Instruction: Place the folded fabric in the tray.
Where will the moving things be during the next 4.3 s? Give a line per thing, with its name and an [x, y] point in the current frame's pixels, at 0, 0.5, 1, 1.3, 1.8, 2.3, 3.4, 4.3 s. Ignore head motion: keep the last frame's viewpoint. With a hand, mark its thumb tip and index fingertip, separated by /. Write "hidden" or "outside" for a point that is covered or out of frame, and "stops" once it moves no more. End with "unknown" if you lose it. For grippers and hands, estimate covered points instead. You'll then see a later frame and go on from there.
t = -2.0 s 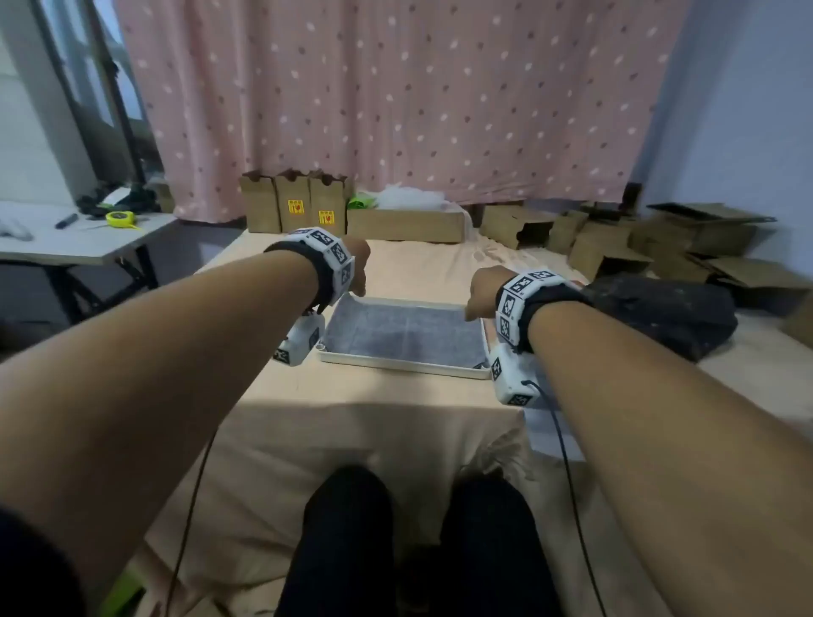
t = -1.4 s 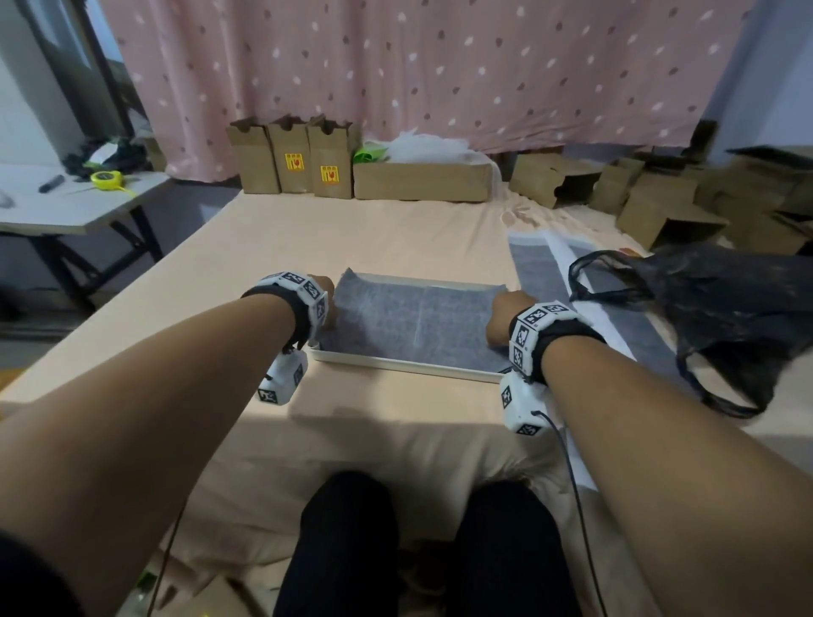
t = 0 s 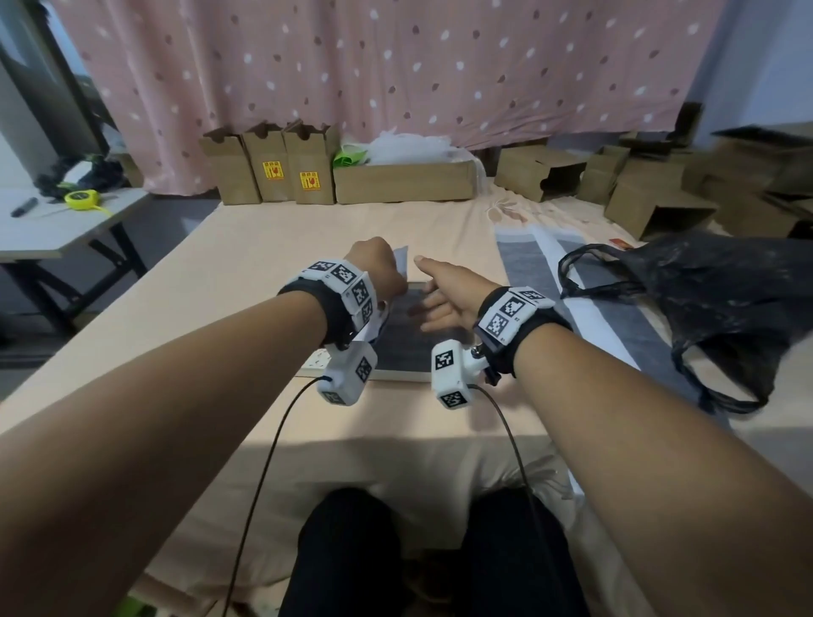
gray and white fabric pad: [406, 328] [423, 321] [421, 330] [425, 326] [404, 316] [397, 311] [403, 298] [393, 295]
left hand: [400, 286]/[389, 291] [402, 286]/[398, 295] [391, 321]/[381, 327] [419, 323]/[390, 324] [387, 321]/[380, 309] [383, 313]/[378, 305] [381, 291]/[384, 292] [347, 262]/[369, 282]
right hand: [413, 262]/[416, 295] [448, 310]/[454, 306] [461, 312]/[472, 294] [461, 317]/[471, 298] [440, 294]/[450, 291] [416, 325]/[423, 321] [425, 299]/[421, 294] [458, 302]/[440, 289]

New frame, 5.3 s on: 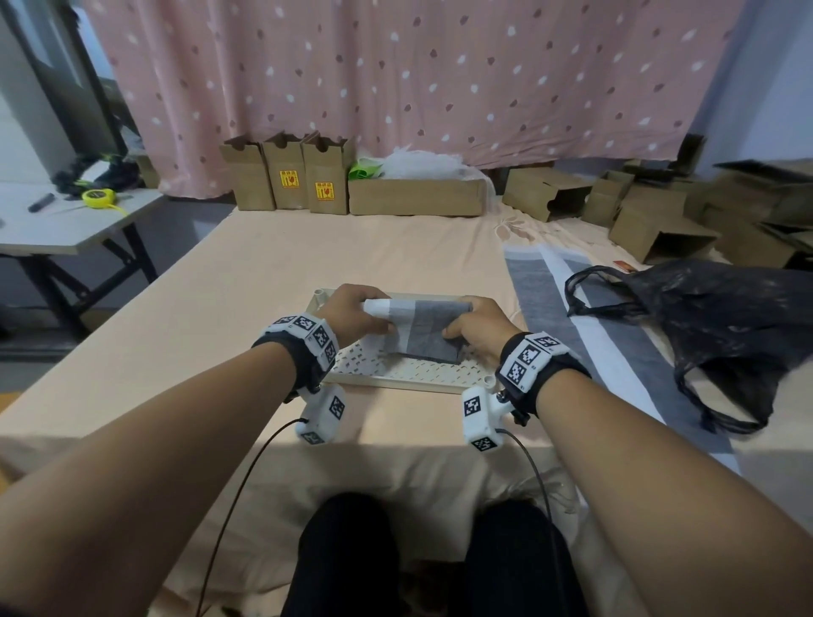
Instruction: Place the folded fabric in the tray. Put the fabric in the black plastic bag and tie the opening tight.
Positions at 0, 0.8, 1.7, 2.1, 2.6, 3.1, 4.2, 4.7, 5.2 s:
gray and white fabric pad: [418, 324] [413, 300] [433, 312] [507, 309] [603, 310] [629, 322] [735, 323] [703, 363] [700, 365]
black plastic bag: [711, 321] [711, 321] [711, 321] [711, 321] [711, 321] [725, 308] [786, 333] [695, 351] [689, 346]
left hand: [389, 330]/[392, 316] [403, 306]/[386, 304] [412, 285]/[403, 298] [476, 279]/[464, 288] [570, 309]/[560, 302] [595, 317]/[583, 312] [715, 298]/[743, 320] [644, 326]/[643, 320] [611, 313]/[584, 292]
right hand: [447, 338]/[443, 322] [444, 308]/[442, 299] [458, 291]/[450, 295] [519, 304]/[517, 300] [612, 306]/[607, 314] [676, 358]/[733, 316] [757, 322]/[750, 309] [794, 347]/[778, 329] [774, 345]/[752, 313]

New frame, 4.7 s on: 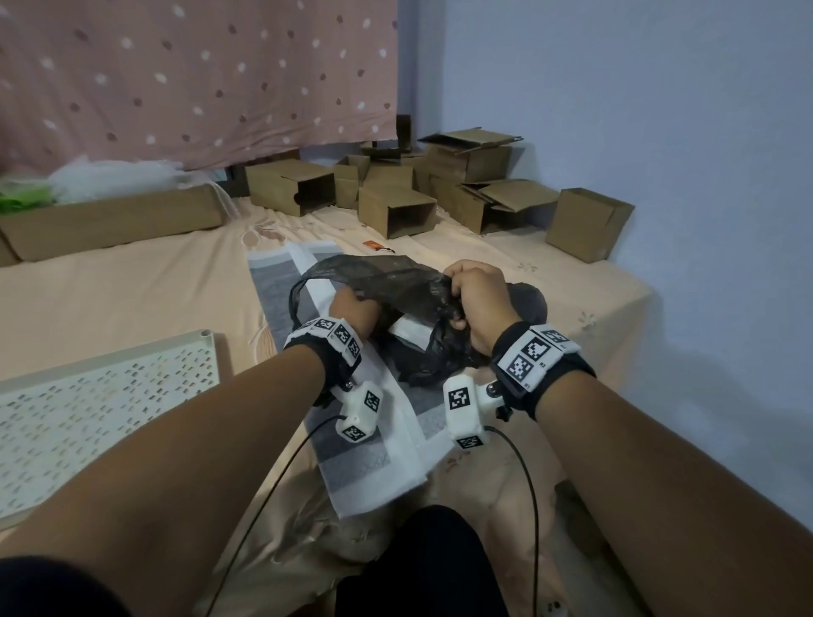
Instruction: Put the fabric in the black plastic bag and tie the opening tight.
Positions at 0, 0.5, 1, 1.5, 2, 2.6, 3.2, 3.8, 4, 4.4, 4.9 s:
black plastic bag: [426, 312] [421, 308] [434, 317] [431, 320] [434, 316] [433, 312] [413, 302] [411, 316] [404, 319] [402, 315] [404, 322]
left hand: [373, 306]/[375, 299] [345, 302]/[320, 287] [371, 256]/[371, 283] [367, 310]/[382, 312] [389, 357]/[398, 270] [369, 230]/[384, 235] [380, 255]/[381, 245] [370, 272]/[379, 293] [344, 276]/[354, 295] [351, 265]/[361, 284] [325, 242]/[338, 252]
right hand: [460, 295]/[443, 285] [450, 297]/[429, 274] [413, 289]/[389, 288] [390, 293]/[385, 285] [401, 289]/[392, 282] [430, 273]/[418, 265] [405, 267]/[398, 253] [405, 288]/[386, 264] [400, 315]/[368, 297] [378, 277]/[371, 273] [368, 314]/[369, 317]

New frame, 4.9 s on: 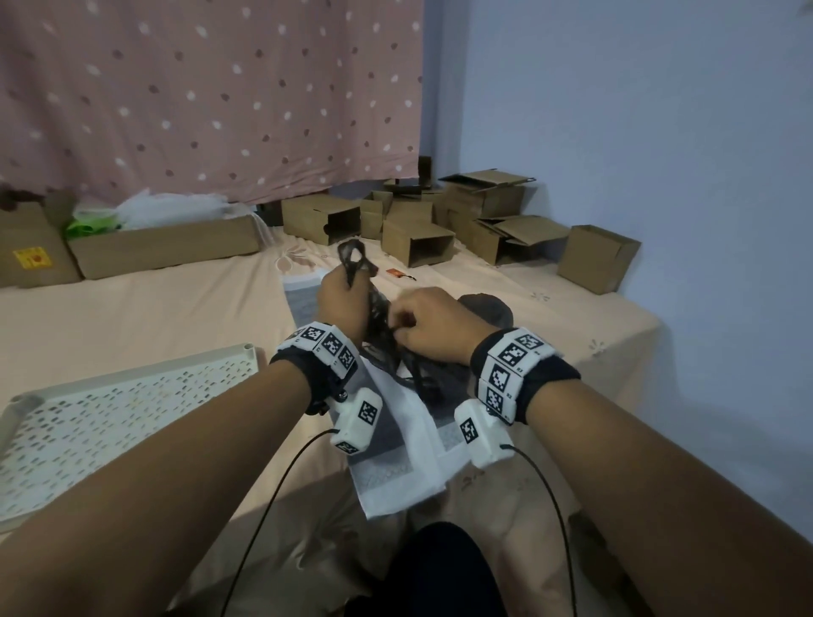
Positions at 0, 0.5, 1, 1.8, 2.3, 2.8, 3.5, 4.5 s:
black plastic bag: [429, 341] [428, 341] [431, 340] [433, 338] [427, 339] [436, 322] [445, 345] [434, 341]
left hand: [363, 268]/[374, 278] [388, 315]/[391, 322] [377, 318]/[384, 305] [397, 301]/[401, 306] [341, 285]/[350, 292] [265, 282]/[274, 286] [429, 312]/[444, 301] [454, 337]/[438, 342]
right hand: [400, 331]/[401, 335] [389, 287]/[385, 285] [408, 318]/[392, 323] [394, 303]/[393, 319] [435, 331]/[430, 331] [488, 330]/[501, 303] [452, 317]/[463, 297] [443, 353]/[440, 336]

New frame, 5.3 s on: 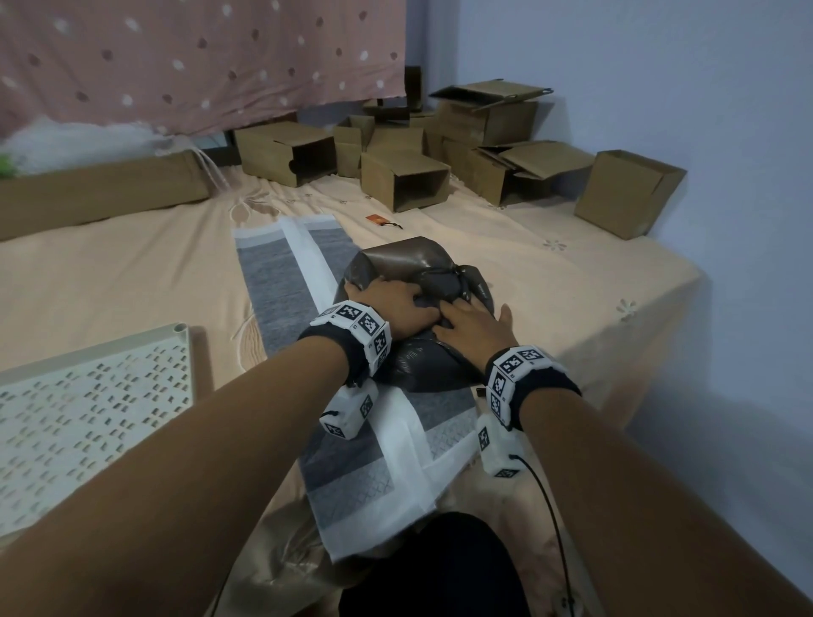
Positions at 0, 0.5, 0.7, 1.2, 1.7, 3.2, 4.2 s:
black plastic bag: [419, 312] [419, 314] [419, 314] [420, 316] [420, 317] [400, 326] [407, 337]
left hand: [438, 310]/[427, 313] [440, 311]/[431, 309] [439, 309]/[432, 307] [437, 307]/[430, 315] [439, 309]/[430, 314] [417, 290]/[429, 256] [411, 305]/[413, 303]
right hand: [431, 321]/[429, 309] [432, 321]/[431, 311] [433, 321]/[432, 312] [432, 321]/[431, 307] [430, 320]/[429, 300] [416, 313]/[411, 296] [404, 312]/[407, 285]

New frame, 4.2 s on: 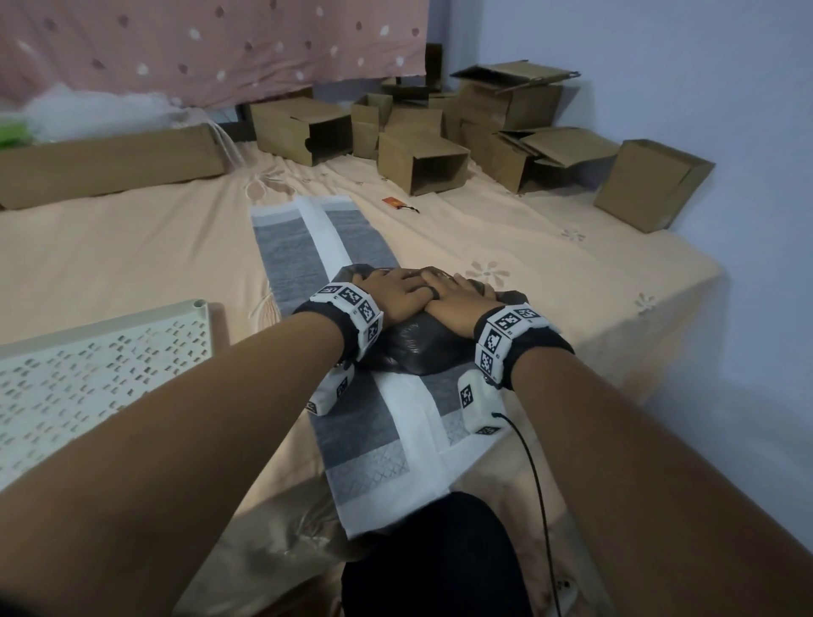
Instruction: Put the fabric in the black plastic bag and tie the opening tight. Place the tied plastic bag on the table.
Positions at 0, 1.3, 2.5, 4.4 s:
black plastic bag: [423, 322] [420, 328] [502, 273] [518, 309]
long gray pad with white stripe: [373, 343] [373, 343] [373, 343] [358, 313]
left hand: [430, 291]/[430, 289] [426, 297]/[419, 283] [465, 287]/[460, 275] [299, 407]/[332, 385]
right hand: [422, 297]/[424, 270] [417, 300]/[422, 287] [502, 257]/[541, 249] [472, 364]/[469, 361]

